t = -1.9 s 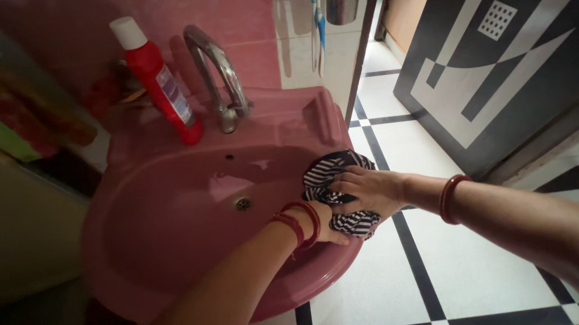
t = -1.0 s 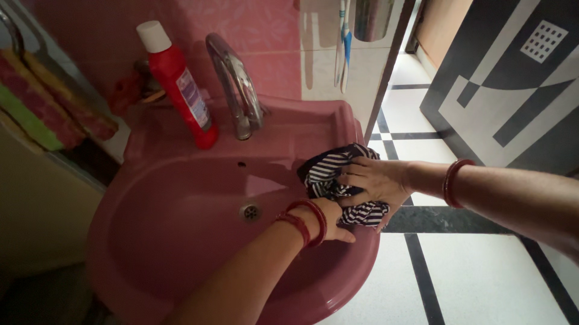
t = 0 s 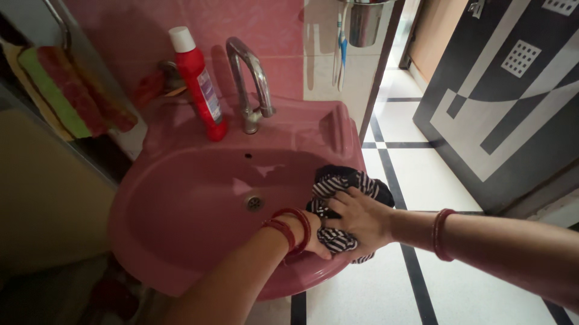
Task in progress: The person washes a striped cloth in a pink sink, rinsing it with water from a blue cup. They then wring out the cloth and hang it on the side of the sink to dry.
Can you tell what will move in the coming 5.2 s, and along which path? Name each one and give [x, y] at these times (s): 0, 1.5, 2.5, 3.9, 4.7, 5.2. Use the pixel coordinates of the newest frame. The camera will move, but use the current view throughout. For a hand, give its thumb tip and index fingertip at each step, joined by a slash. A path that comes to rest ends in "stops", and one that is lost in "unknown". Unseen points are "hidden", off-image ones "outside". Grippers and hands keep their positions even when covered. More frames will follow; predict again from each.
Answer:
black and white striped cloth: [348, 206] [265, 239] [305, 220] [230, 229] [250, 210] [287, 211]
left hand: [327, 262]/[310, 236] [215, 250]/[215, 247] [278, 245]/[281, 245] [194, 236]/[204, 236] [221, 230]/[225, 228] [267, 239]/[270, 237]
right hand: [340, 260]/[325, 224] [233, 258]/[219, 257] [277, 249]/[284, 217] [181, 240]/[217, 219] [226, 227]/[232, 203] [264, 231]/[277, 206]

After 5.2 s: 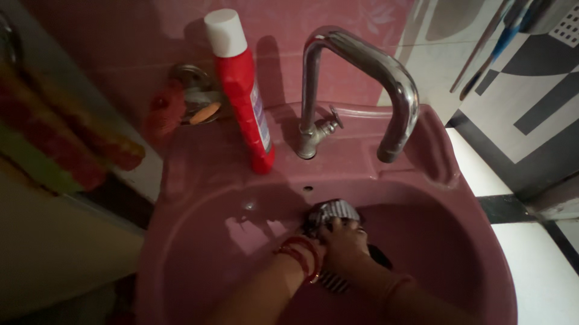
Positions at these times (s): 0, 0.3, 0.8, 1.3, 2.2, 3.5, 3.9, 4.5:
black and white striped cloth: [338, 233] [337, 249] [268, 258] [243, 235] [248, 246] [345, 268] [374, 269] [384, 231]
left hand: [319, 270]/[318, 264] [306, 279]/[305, 273] [246, 252]/[241, 243] [243, 222]/[265, 200] [214, 260]/[226, 246] [345, 313]/[327, 291] [382, 306]/[365, 295] [391, 278]/[383, 264]
right hand: [318, 263]/[325, 228] [305, 281]/[328, 246] [242, 260]/[258, 243] [219, 224]/[245, 192] [231, 271]/[237, 248] [340, 307]/[333, 275] [380, 303]/[365, 268] [383, 255]/[370, 238]

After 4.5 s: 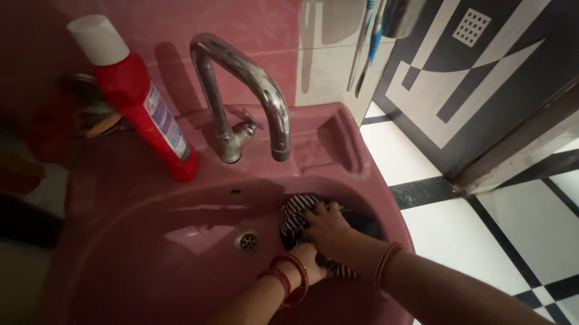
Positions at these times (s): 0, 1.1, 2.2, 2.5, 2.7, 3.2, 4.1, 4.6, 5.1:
black and white striped cloth: [321, 227] [264, 209] [169, 213] [191, 206] [201, 199] [233, 193] [270, 187] [290, 184] [298, 173]
left hand: [327, 271]/[322, 260] [277, 272]/[264, 240] [179, 260]/[182, 243] [207, 242]/[211, 233] [223, 230]/[222, 226] [247, 211]/[252, 203] [263, 198]/[274, 156] [280, 201]/[290, 161] [291, 205]/[298, 163]
right hand: [320, 250]/[309, 235] [279, 232]/[255, 225] [176, 233]/[156, 226] [211, 226]/[182, 212] [226, 223]/[197, 195] [252, 209]/[232, 178] [267, 165]/[264, 143] [286, 162]/[287, 144] [300, 167]/[305, 153]

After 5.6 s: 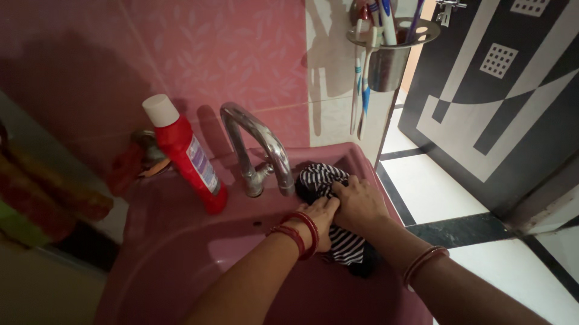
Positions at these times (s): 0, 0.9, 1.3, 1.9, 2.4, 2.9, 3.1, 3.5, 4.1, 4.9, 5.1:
black and white striped cloth: [335, 209] [346, 216] [344, 209] [351, 210] [370, 224] [384, 241] [394, 248] [396, 281] [331, 310] [243, 298] [251, 287]
left hand: [322, 244]/[334, 207] [349, 226]/[348, 187] [342, 199]/[340, 163] [354, 207]/[357, 172] [395, 246]/[399, 206] [414, 267]/[417, 224] [426, 280]/[427, 233] [412, 302]/[408, 252] outside/[328, 310] outside outside/[248, 324]
right hand: [333, 210]/[338, 191] [348, 201]/[351, 181] [341, 177]/[338, 156] [352, 187]/[356, 164] [392, 219]/[395, 197] [411, 234]/[416, 218] [420, 244]/[425, 227] [404, 271]/[406, 247] outside/[323, 315] outside/[220, 298] outside/[235, 287]

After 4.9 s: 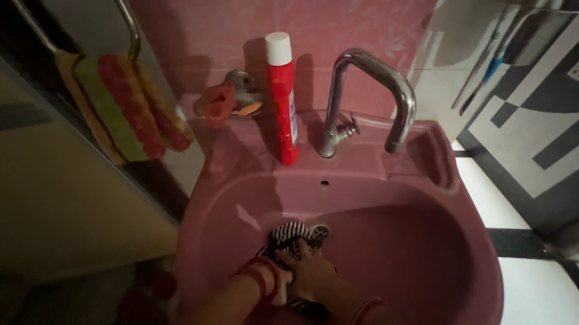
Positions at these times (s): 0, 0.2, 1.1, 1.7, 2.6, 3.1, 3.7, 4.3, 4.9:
black and white striped cloth: [294, 255] [299, 246] [340, 250] [280, 247] [282, 270] [307, 296] [347, 279] [302, 201] [265, 185]
left hand: [269, 295]/[272, 292] [279, 289]/[289, 280] [288, 270]/[305, 255] [251, 265]/[270, 234] [261, 264]/[261, 250] [286, 287]/[277, 266] [332, 293]/[321, 267] [286, 207]/[278, 158] [240, 181]/[237, 144]
right hand: [281, 294]/[276, 252] [293, 284]/[289, 244] [336, 277]/[345, 246] [256, 255]/[280, 237] [257, 264]/[261, 253] [293, 295]/[297, 273] [330, 268]/[334, 251] [280, 178]/[288, 154] [251, 148]/[258, 140]

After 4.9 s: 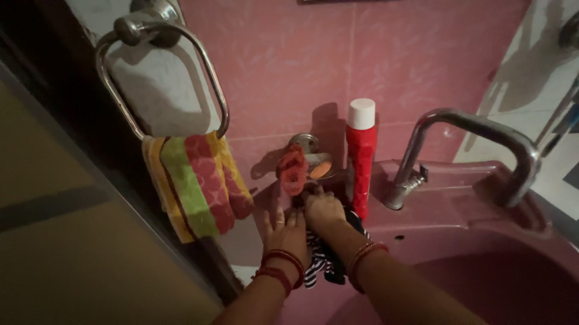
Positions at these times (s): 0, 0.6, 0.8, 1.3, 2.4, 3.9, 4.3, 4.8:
black and white striped cloth: [327, 251] [331, 262] [331, 281] [337, 273] outside outside outside outside
left hand: [304, 249]/[298, 207] [308, 268]/[297, 224] [311, 288]/[295, 237] [355, 295]/[328, 234] outside outside outside outside
right hand: [307, 209]/[312, 199] [300, 233]/[296, 218] [296, 248]/[296, 236] [313, 222]/[307, 225] outside outside outside outside

